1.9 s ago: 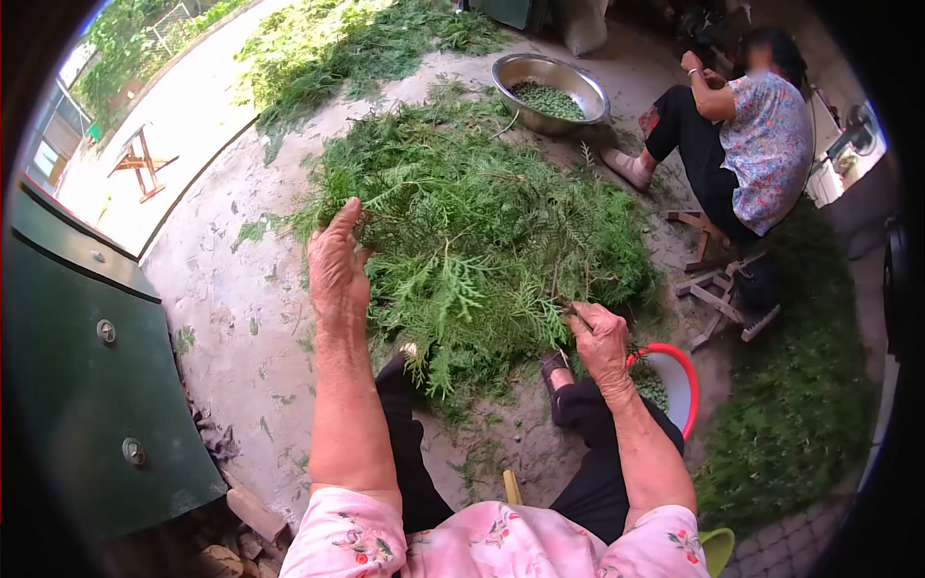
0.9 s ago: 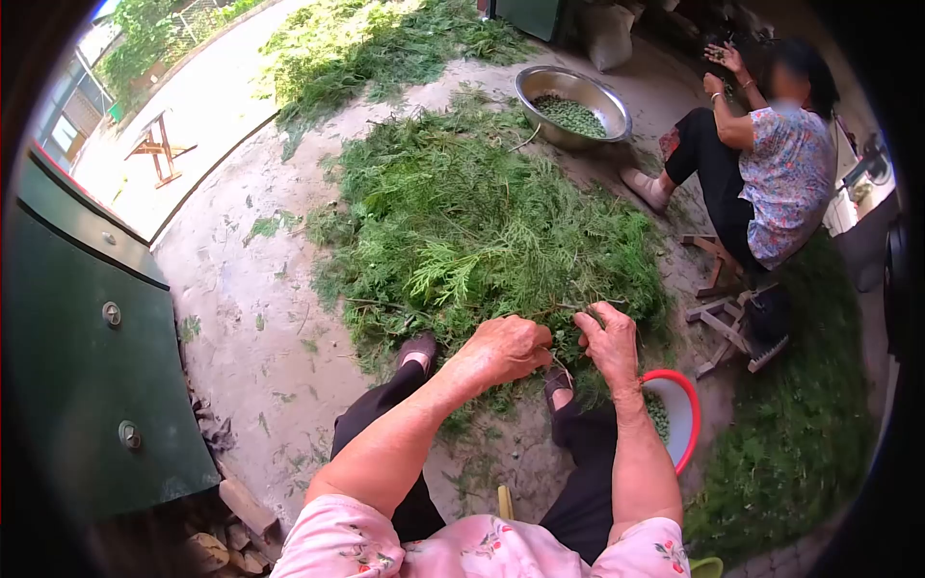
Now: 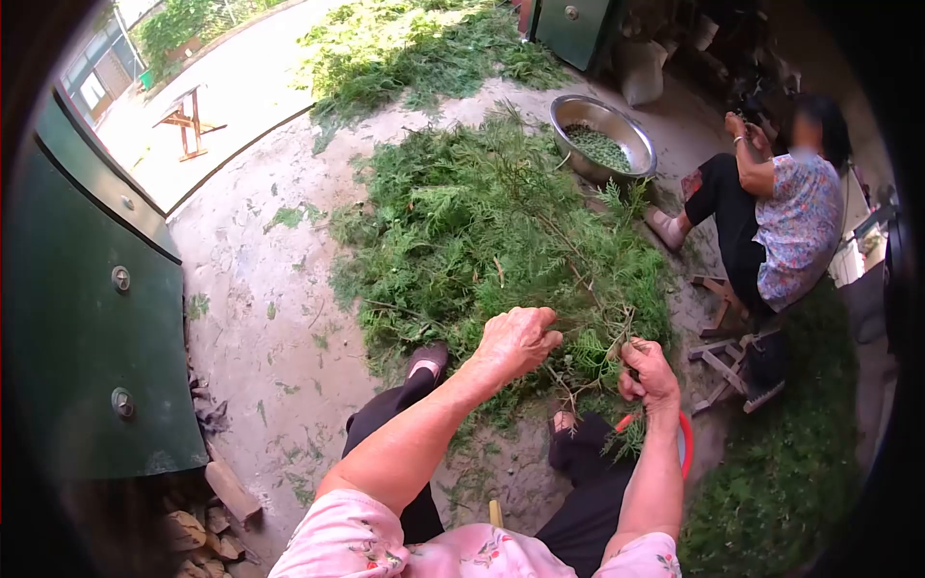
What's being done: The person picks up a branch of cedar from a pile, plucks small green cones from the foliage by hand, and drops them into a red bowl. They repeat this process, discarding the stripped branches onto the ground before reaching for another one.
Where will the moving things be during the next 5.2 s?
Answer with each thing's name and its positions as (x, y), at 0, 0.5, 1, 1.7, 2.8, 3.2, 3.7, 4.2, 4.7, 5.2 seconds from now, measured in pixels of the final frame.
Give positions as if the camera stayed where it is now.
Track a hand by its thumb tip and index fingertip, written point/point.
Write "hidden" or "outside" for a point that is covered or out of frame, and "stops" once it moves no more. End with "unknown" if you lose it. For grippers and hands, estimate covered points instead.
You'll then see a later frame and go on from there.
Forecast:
large cedar branch: (567, 253) (572, 252) (456, 310) (512, 299) (505, 369) (439, 319) hidden hidden hidden hidden
left hand: (557, 339)/(548, 323) (546, 297)/(529, 274) (445, 246)/(486, 236) (394, 218)/(418, 216) (349, 234)/(357, 230) (319, 240)/(328, 235) (322, 236)/(331, 232) (341, 231)/(349, 230) (337, 235)/(345, 230) (358, 240)/(370, 235)
right hand: (627, 342)/(616, 358) (623, 342)/(601, 361) (598, 390)/(598, 403) (627, 361)/(627, 374) (614, 434)/(616, 428) (524, 276)/(513, 253) (488, 236)/(484, 227) (539, 391)/(537, 386) (486, 358)/(483, 351) (471, 353)/(463, 333)

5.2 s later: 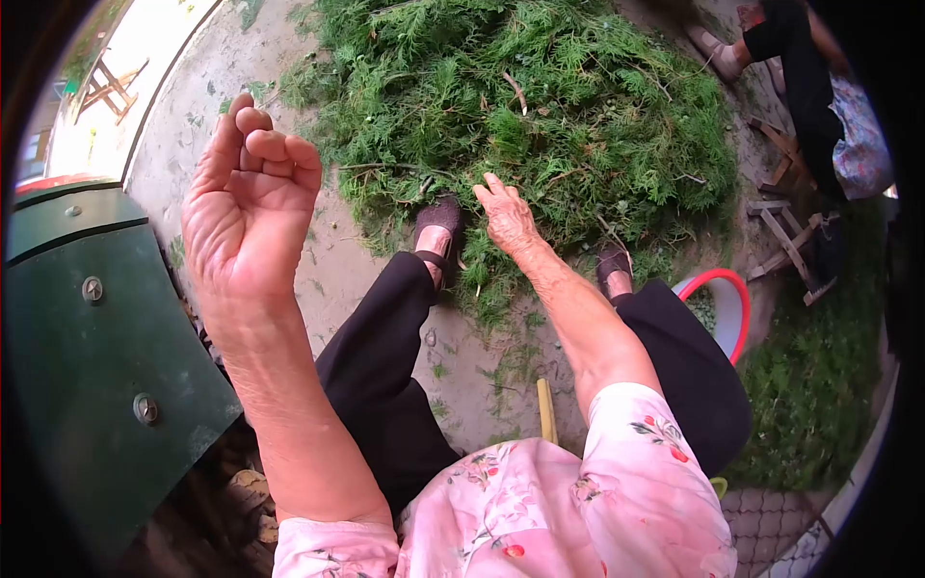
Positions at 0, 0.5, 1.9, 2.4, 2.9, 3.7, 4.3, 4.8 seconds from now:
cedar sprig with a thin brown stem: hidden hidden (710, 227) (681, 184) (701, 191) (704, 214) (699, 207) (697, 217)
left hand: (222, 125)/(244, 104) (281, 119)/(310, 92) (700, 229)/(677, 219) (678, 187)/(666, 166) (725, 218)/(718, 202) (743, 255)/(743, 232) (732, 242)/(723, 225) (734, 252)/(728, 239)
right hand: (495, 212)/(479, 186) (551, 268)/(542, 259) (722, 234)/(734, 201) (707, 236)/(690, 239) (780, 228)/(778, 201) (752, 221)/(729, 214) (780, 232)/(768, 208) (749, 231)/(735, 225)

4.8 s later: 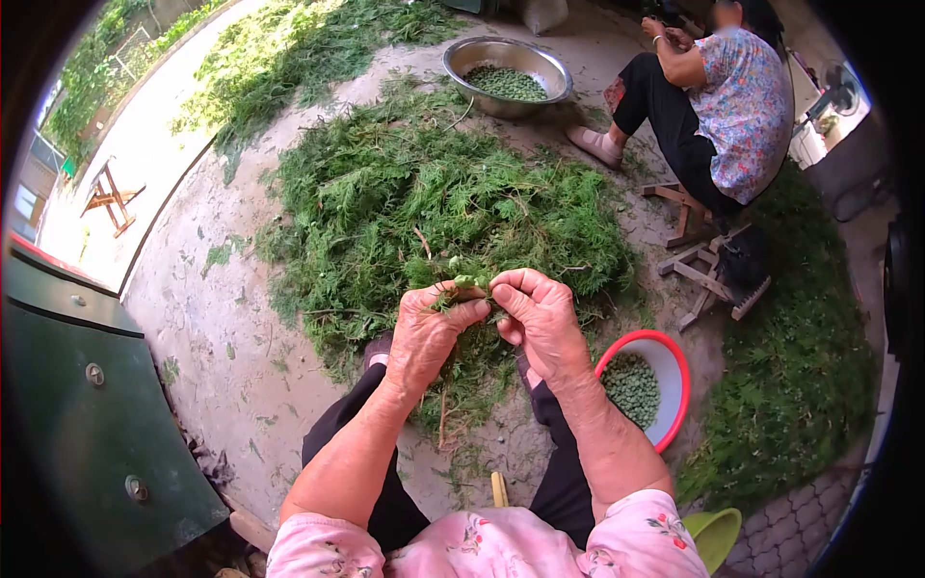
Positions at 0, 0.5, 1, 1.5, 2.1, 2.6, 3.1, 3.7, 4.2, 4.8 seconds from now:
cedar sprig with a thin brown stem: (455, 292) (455, 291) (454, 298) (469, 307) (471, 304) (471, 310) (465, 311) (414, 306) (436, 322) (465, 286)
left hand: (487, 302)/(487, 297) (489, 301)/(487, 299) (496, 307)/(493, 309) (500, 317)/(488, 300) (487, 299)/(487, 304) (491, 308)/(487, 315) (488, 306)/(484, 317) (395, 256)/(401, 274) (406, 265)/(429, 302) (468, 287)/(463, 281)
right hand: (498, 286)/(496, 287) (501, 286)/(490, 278) (547, 257)/(539, 254) (494, 299)/(498, 286) (510, 286)/(502, 280) (510, 286)/(508, 286) (499, 290)/(489, 285) (495, 292)/(490, 310) (457, 324)/(452, 332) (460, 323)/(461, 315)

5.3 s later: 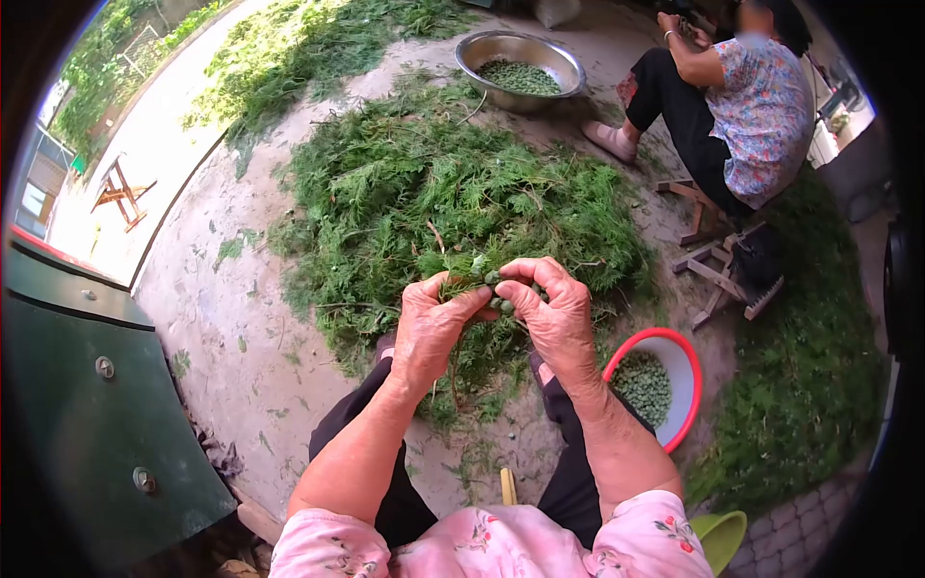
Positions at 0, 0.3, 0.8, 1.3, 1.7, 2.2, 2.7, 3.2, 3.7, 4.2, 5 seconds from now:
handful of small green cones: hidden hidden (522, 286) (520, 296) (514, 320) (526, 313) (525, 310) (523, 314) (546, 297) (525, 300) (525, 301)
left hand: (486, 286)/(488, 278) (493, 295)/(496, 285) (479, 285)/(481, 277) (479, 283)/(479, 276) (486, 288)/(486, 280) (484, 284)/(478, 283) (481, 291)/(474, 280) (488, 295)/(480, 283) (472, 280)/(461, 271) (477, 288)/(469, 269) (488, 296)/(480, 282)
right hand: (503, 286)/(508, 278) (493, 293)/(500, 278) (499, 296)/(497, 273) (492, 294)/(498, 283) (503, 285)/(501, 285) (515, 281)/(508, 266) (516, 282)/(512, 269) (510, 286)/(506, 271) (540, 263)/(536, 252) (493, 292)/(492, 280) (493, 293)/(497, 278)

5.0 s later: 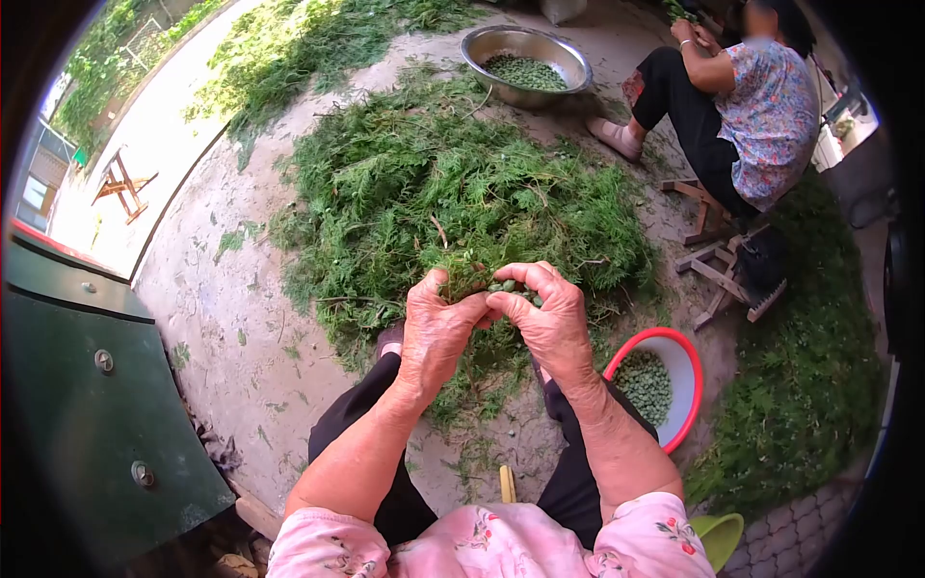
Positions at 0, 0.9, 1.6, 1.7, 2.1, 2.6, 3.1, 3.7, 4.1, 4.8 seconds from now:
cedar sprig with a thin brown stem: (470, 280) (491, 296) (475, 291) (474, 290) (479, 297) (484, 296) (490, 268) (497, 287) (452, 288) (419, 279)
handful of small green cones: (530, 299) (550, 312) (536, 316) (541, 309) (538, 313) (542, 311) (539, 318) (553, 301) (561, 290) hidden
left hand: (493, 293)/(485, 278) (514, 314)/(511, 298) (495, 296)/(497, 285) (496, 296)/(495, 285) (504, 318)/(500, 313) (503, 303)/(502, 304) (451, 264)/(459, 261) (499, 290)/(495, 283) (422, 240)/(456, 247) (358, 236)/(407, 230)
right hand: (499, 290)/(502, 274) (526, 274)/(512, 272) (521, 276)/(509, 289) (532, 268)/(516, 282) (506, 293)/(499, 292) (532, 267)/(522, 280) (522, 286)/(517, 280) (510, 293)/(510, 281) (562, 256)/(548, 251) (692, 381)/(690, 373)

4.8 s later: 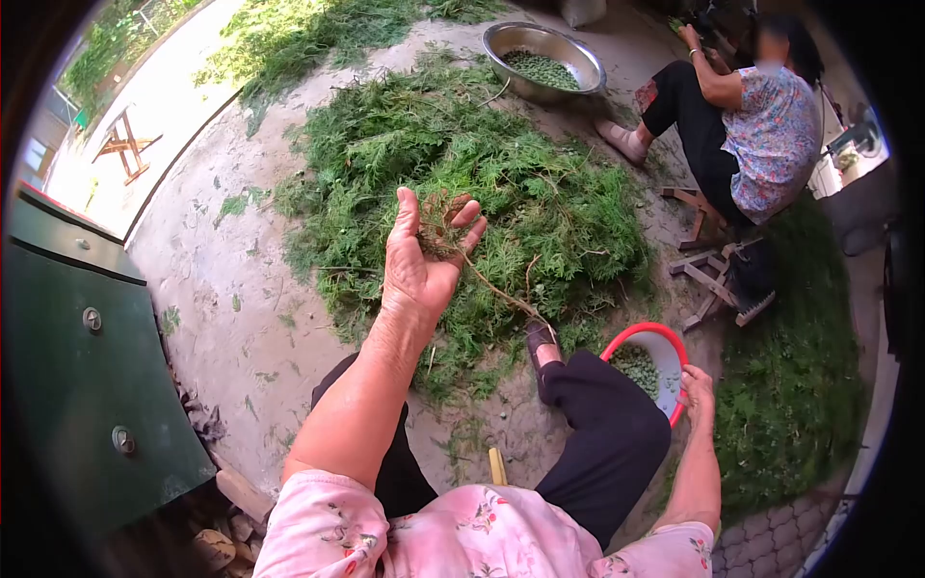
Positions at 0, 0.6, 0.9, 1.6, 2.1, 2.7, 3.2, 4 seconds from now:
cedar sprig with a thin brown stem: (451, 238) (439, 238) (427, 242) (487, 397) hidden hidden hidden hidden
left hand: (398, 190)/(442, 192) (382, 192)/(428, 190) (380, 203)/(425, 200) (263, 235)/(273, 230) (204, 246)/(217, 240) (233, 243)/(243, 237) (231, 251)/(244, 244) (241, 245)/(252, 238)
right hand: (683, 373)/(681, 366) (686, 344)/(683, 336) (502, 310)/(494, 296) (484, 368)/(485, 364) (412, 277)/(410, 275) (446, 335)/(448, 330) (373, 322)/(371, 319) (400, 243)/(397, 240)

